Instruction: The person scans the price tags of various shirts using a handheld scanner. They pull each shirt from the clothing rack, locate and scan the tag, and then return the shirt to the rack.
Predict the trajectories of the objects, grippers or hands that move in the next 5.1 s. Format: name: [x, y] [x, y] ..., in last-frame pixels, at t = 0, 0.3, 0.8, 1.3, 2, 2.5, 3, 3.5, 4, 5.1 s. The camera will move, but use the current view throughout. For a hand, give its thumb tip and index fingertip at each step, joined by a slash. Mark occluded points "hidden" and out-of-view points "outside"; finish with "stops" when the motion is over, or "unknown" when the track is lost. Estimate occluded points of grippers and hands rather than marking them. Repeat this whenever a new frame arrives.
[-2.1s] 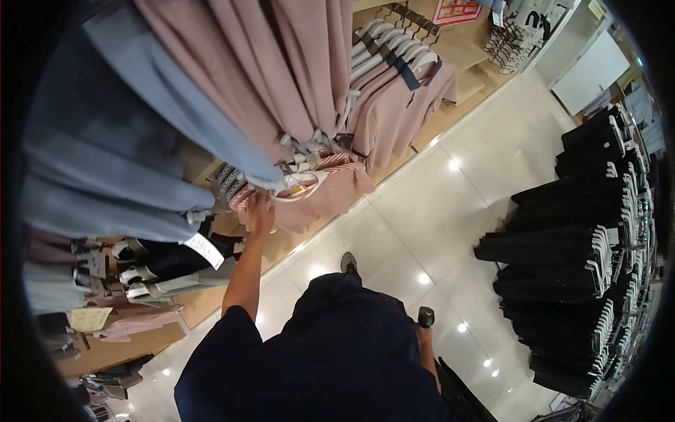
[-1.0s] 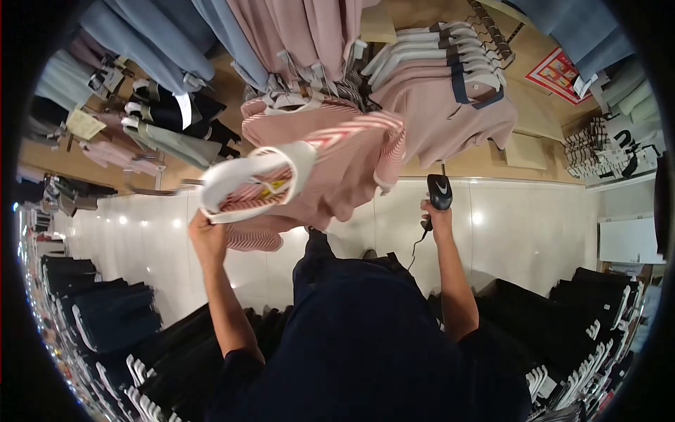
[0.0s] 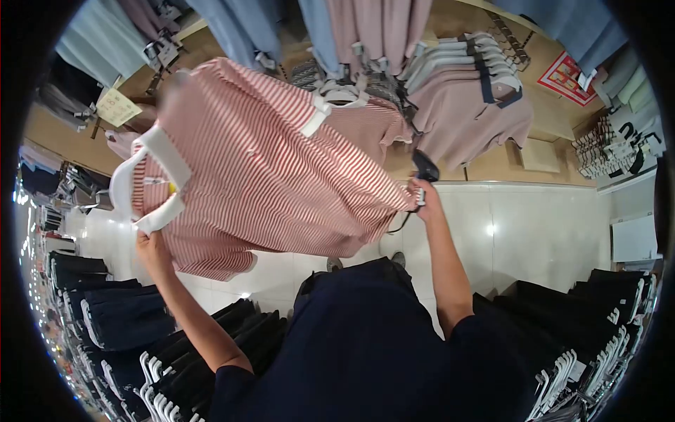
black handheld barcode scanner: [424, 169] [420, 196] [411, 209] [329, 203] [368, 161] [380, 182] [381, 187] [337, 241] [340, 246] [354, 194]
red and white striped polo shirt on hanger: [264, 174] [260, 175] [281, 186] [294, 180] [301, 200] [326, 196] [334, 180] [311, 167] [306, 167] [327, 184]
left hand: [154, 221]/[156, 216] [187, 200]/[187, 197] [215, 184]/[212, 178] [260, 196]/[256, 189] [291, 205]/[277, 193] [303, 210]/[298, 202] [305, 212]/[306, 204] [296, 199]/[296, 194] [290, 197]/[288, 196] [302, 212]/[294, 211]
right hand: [414, 180]/[411, 176] [408, 203]/[408, 200] [393, 224]/[399, 216] [321, 211]/[326, 185] [341, 185]/[350, 172] [355, 214]/[360, 195] [348, 212]/[354, 193] [346, 257]/[349, 236] [355, 256]/[354, 242] [335, 210]/[342, 197]

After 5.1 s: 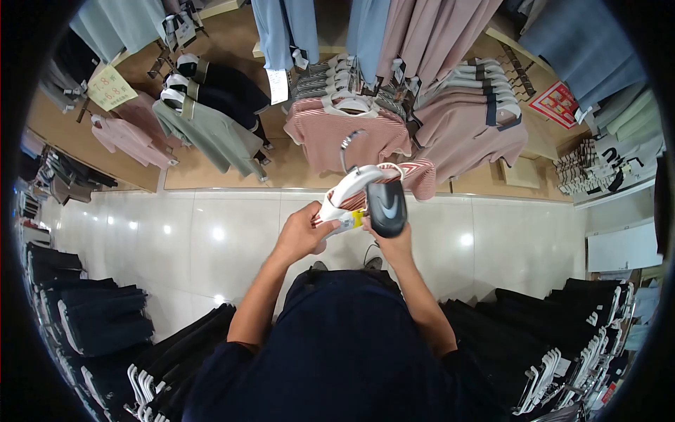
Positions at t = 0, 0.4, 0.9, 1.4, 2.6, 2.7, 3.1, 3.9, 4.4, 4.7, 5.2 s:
black handheld barcode scanner: [386, 208] [426, 208] [369, 213] [415, 199] [474, 216] [477, 221] [453, 225] [417, 205] [415, 200] [416, 202] [419, 210]
red and white striped polo shirt on hanger: [361, 197] [359, 204] [347, 203] [372, 206] [379, 197] [366, 188] [337, 153] [343, 135] [353, 146] [353, 139] [359, 143]
left hand: [335, 224]/[324, 222] [328, 227]/[313, 227] [322, 223]/[310, 224] [353, 219]/[339, 219] [375, 176]/[352, 186] [363, 162]/[340, 172] [333, 129]/[315, 138] [330, 107]/[317, 108] [333, 127]/[331, 121] [339, 116]/[331, 117] [333, 114]/[331, 108]
right hand: [367, 223]/[373, 210] [396, 212]/[403, 204] [351, 226]/[357, 216] [397, 208]/[401, 197] [457, 220]/[460, 215] [461, 225]/[464, 223] [437, 228]/[440, 227] [399, 207]/[403, 209] [397, 202]/[401, 205] [398, 205]/[402, 207] [401, 213]/[405, 215]

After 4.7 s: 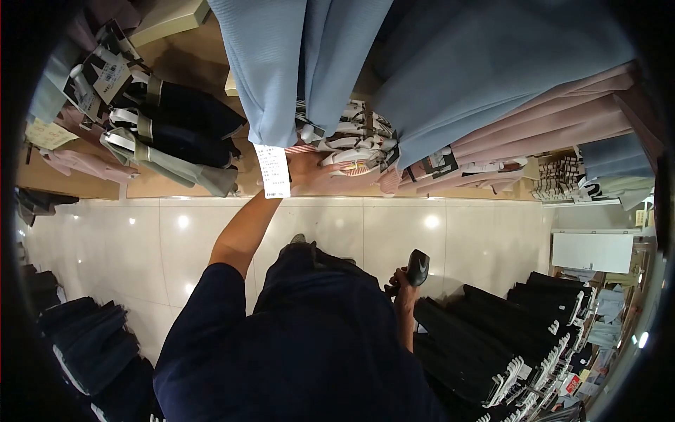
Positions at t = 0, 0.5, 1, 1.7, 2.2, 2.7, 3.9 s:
black handheld barcode scanner: [417, 269] [418, 274] [415, 279] [411, 280] [395, 273] [375, 338] [430, 366]
red and white striped polo shirt on hanger: hidden hidden hidden [288, 167] [236, 258] [322, 334] [398, 352]
left hand: [339, 169]/[326, 160] [326, 153]/[323, 144] [325, 152]/[322, 138] [262, 186]/[257, 175] [226, 269]/[226, 265] [337, 339]/[326, 330] [394, 361]/[391, 356]
right hand: [399, 272]/[402, 271] [400, 276]/[402, 276] [398, 281]/[401, 281] [393, 283]/[396, 282] [380, 284]/[383, 280] [364, 355]/[365, 342] [417, 382]/[421, 367]

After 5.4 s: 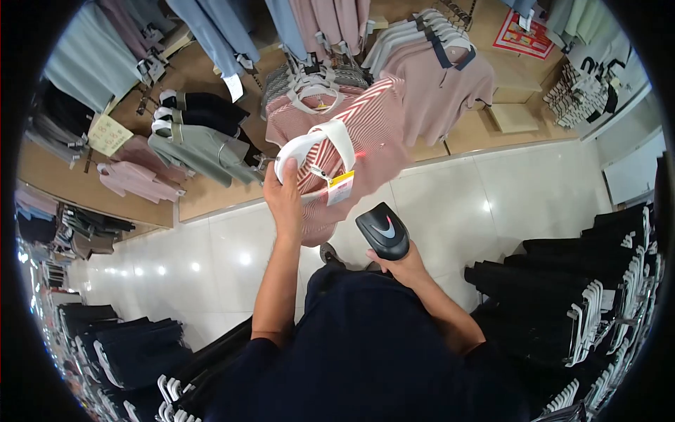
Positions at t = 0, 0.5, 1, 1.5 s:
black handheld barcode scanner: [383, 231] [381, 243] [421, 219] [408, 218]
red and white striped polo shirt on hanger: [348, 164] [346, 169] [349, 187] [346, 234]
left hand: [290, 159]/[294, 161] [294, 173]/[299, 174] [313, 187]/[310, 191] [337, 215]/[325, 207]
right hand: [366, 256]/[373, 250] [369, 264]/[372, 257] [401, 241]/[408, 228] [409, 233]/[411, 213]

